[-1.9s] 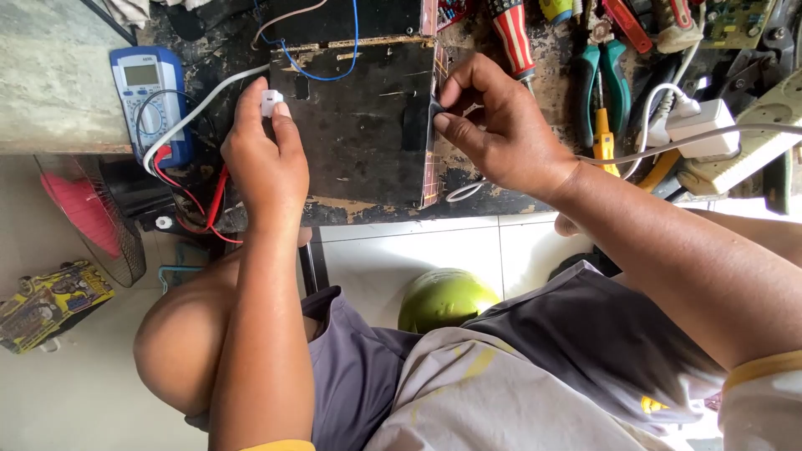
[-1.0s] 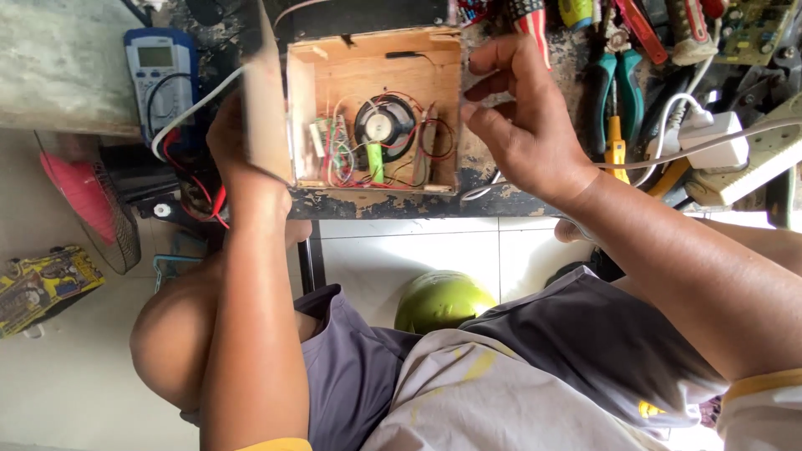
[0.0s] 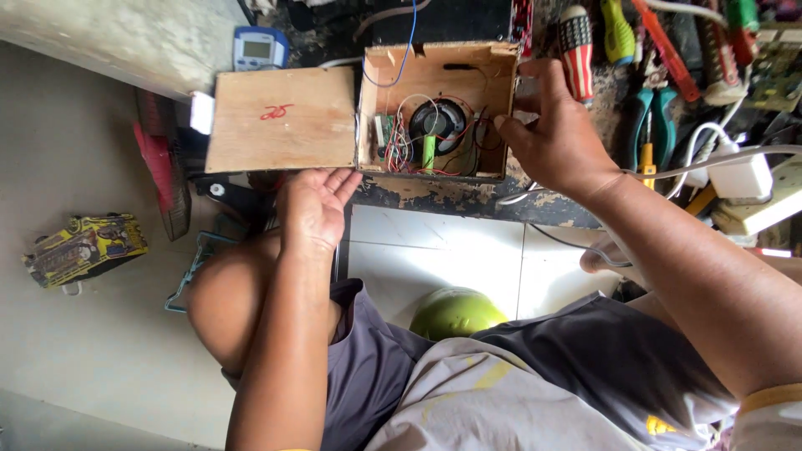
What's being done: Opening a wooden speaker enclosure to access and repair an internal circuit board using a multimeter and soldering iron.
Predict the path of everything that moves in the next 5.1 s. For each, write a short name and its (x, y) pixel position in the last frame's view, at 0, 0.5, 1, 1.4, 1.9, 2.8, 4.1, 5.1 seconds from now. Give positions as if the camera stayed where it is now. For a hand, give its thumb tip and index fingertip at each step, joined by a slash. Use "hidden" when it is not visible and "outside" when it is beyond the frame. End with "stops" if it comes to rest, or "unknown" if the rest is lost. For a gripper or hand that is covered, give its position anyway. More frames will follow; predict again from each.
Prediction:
wooden speaker box: (436, 110) (433, 120) (433, 120) (442, 111) (431, 104) (427, 105) (434, 103) (423, 97)
left hand: (327, 177)/(331, 156) (349, 191)/(351, 180) (386, 137)/(394, 126) (415, 146)/(408, 117) (391, 96)/(408, 88) (372, 71)/(389, 63) (393, 85)/(397, 69) (461, 122)/(453, 88)
right hand: (501, 119)/(519, 79) (546, 121)/(548, 103) (468, 269)/(460, 259) (483, 203)/(479, 165) (506, 140)/(501, 107) (489, 144)/(466, 109) (495, 129)/(491, 125) (480, 116)/(481, 87)

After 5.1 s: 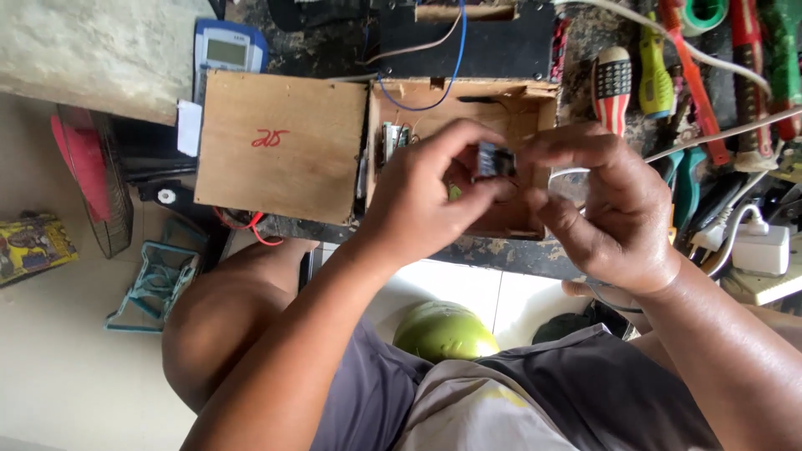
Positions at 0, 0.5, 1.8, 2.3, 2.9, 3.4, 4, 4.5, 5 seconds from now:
wooden speaker box: (461, 153) (462, 154) (441, 175) (441, 175) (440, 186) (532, 122) outside outside outside
wooden box lid with black outer face: (282, 147) (282, 147) (282, 147) (282, 147) (279, 136) (247, 68) outside outside outside
blue circuit board with green battery: (494, 160) (418, 78) (365, 49) (254, 91) (329, 231) (342, 213) outside (382, 5) (439, 128)
left hand: (506, 187)/(503, 150) (405, 113)/(390, 57) (340, 106)/(311, 29) (205, 116)/(193, 29) (306, 182)/(319, 197) (317, 142)/(327, 168) outside outside (430, 119)/(444, 86)
right hand: (537, 193)/(542, 160) (511, 192)/(519, 165) (474, 221)/(466, 172) (449, 222)/(455, 217) (467, 219)/(466, 217) (512, 162)/(517, 161) outside (628, 26)/(619, 5) (597, 162)/(619, 156)

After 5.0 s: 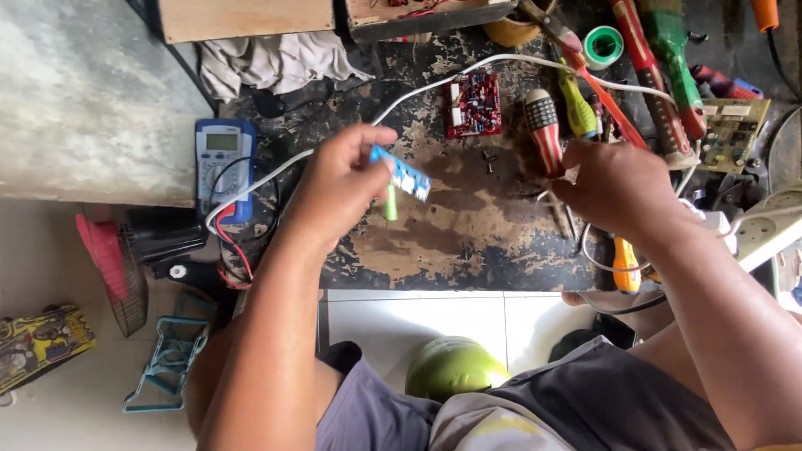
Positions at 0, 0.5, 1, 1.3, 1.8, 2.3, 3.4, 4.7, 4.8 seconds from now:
blue circuit board with green battery: (400, 173) (400, 186) (387, 202) (387, 193) (408, 118) (424, 107) (417, 108) (424, 114) (426, 119)
orange-red toothbrush: (610, 103) (587, 78) (611, 88) (569, 88) (465, 146) (464, 118) (494, 113) (479, 130) (481, 131)
left hand: (390, 167)/(398, 139) (387, 189)/(402, 164) (373, 213)/(379, 199) (375, 209)/(384, 190) (393, 155)/(387, 118) (420, 154)/(397, 125) (414, 151)/(387, 126) (412, 153)/(392, 125) (416, 156)/(397, 127)
right hand: (548, 179)/(568, 172) (597, 107)/(611, 100) (627, 104)/(624, 99) (595, 105)/(593, 97) (492, 197)/(485, 170) (492, 183)/(474, 153) (500, 179)/(479, 152) (492, 189)/(472, 162) (491, 188)/(471, 160)

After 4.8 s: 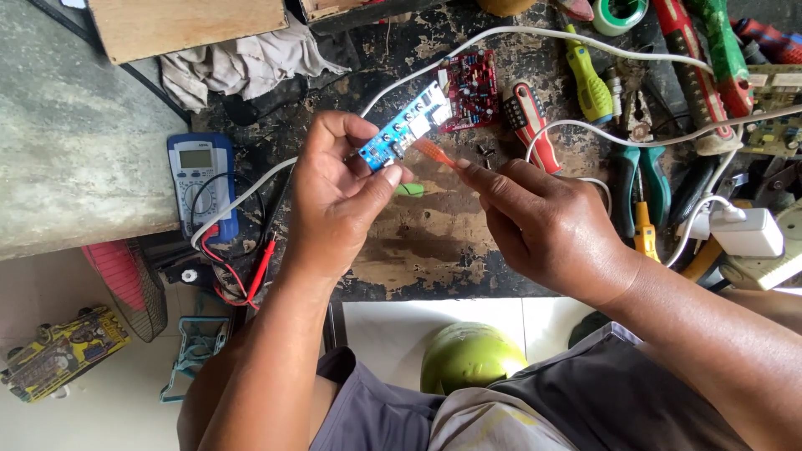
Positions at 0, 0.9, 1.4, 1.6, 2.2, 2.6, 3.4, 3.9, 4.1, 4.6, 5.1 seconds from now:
blue circuit board with green battery: (405, 127) (402, 135) (386, 126) (382, 125) (384, 129) (385, 124) (391, 123) (379, 122) (386, 126) (393, 130) (383, 124)
left hand: (396, 171)/(372, 139) (401, 172)/(388, 168) (389, 167)/(379, 161) (385, 167)/(372, 163) (386, 169)/(374, 166) (386, 164)/(374, 162) (391, 168)/(380, 165) (382, 163)/(366, 160) (388, 170)/(375, 166) (395, 171)/(381, 167) (385, 166)/(371, 161)

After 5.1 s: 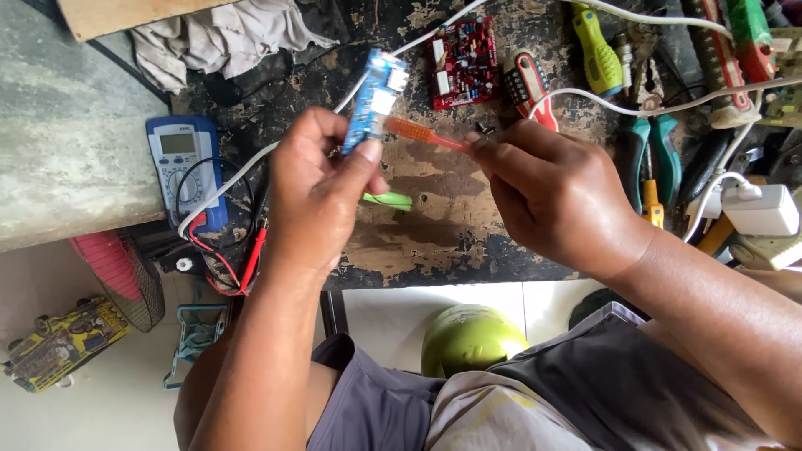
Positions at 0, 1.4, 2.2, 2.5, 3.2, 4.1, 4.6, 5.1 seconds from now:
blue circuit board with green battery: (375, 101) (373, 107) (375, 110) (379, 112) (388, 111) (387, 112) (377, 107) (367, 103)
orange-red toothbrush: (447, 143) (447, 161) (452, 155) (449, 150) (445, 148) (444, 152) (446, 148) (452, 149)
left hand: (377, 147)/(363, 143) (377, 149)/(359, 148) (379, 150)/(363, 148) (380, 152)/(367, 148) (390, 156)/(376, 152) (389, 158)/(375, 154) (380, 153)/(367, 147) (373, 147)/(356, 143)

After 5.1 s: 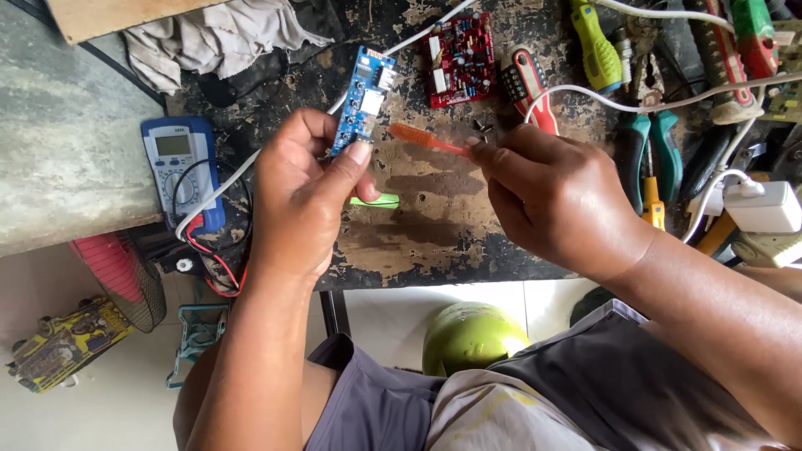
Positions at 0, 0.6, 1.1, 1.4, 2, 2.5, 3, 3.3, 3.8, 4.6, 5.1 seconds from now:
blue circuit board with green battery: (362, 101) (370, 103) (381, 105) (389, 113) (393, 111) (399, 138) (424, 183) (439, 199) (451, 195) (400, 163) (388, 162)
orange-red toothbrush: (450, 148) (442, 144) (443, 146) (449, 142) (448, 145) (466, 126) (461, 154) (454, 153) (477, 135) (455, 155) (453, 157)
left hand: (369, 147)/(352, 143) (374, 152)/(356, 147) (376, 147)/(369, 136) (367, 147)/(375, 130) (369, 148)/(374, 125) (380, 164)/(389, 132) (412, 185)/(435, 174) (422, 184)/(436, 175) (420, 171)/(413, 178) (393, 165)/(394, 167) (381, 164)/(384, 164)
right hand: (496, 168)/(473, 148) (492, 169)/(471, 143) (488, 170)/(473, 142) (492, 162)/(473, 142) (491, 164)/(471, 146) (506, 153)/(484, 125) (460, 195)/(455, 174) (454, 207)/(442, 186) (466, 187)/(475, 185) (475, 172)/(460, 149) (473, 171)/(456, 144)

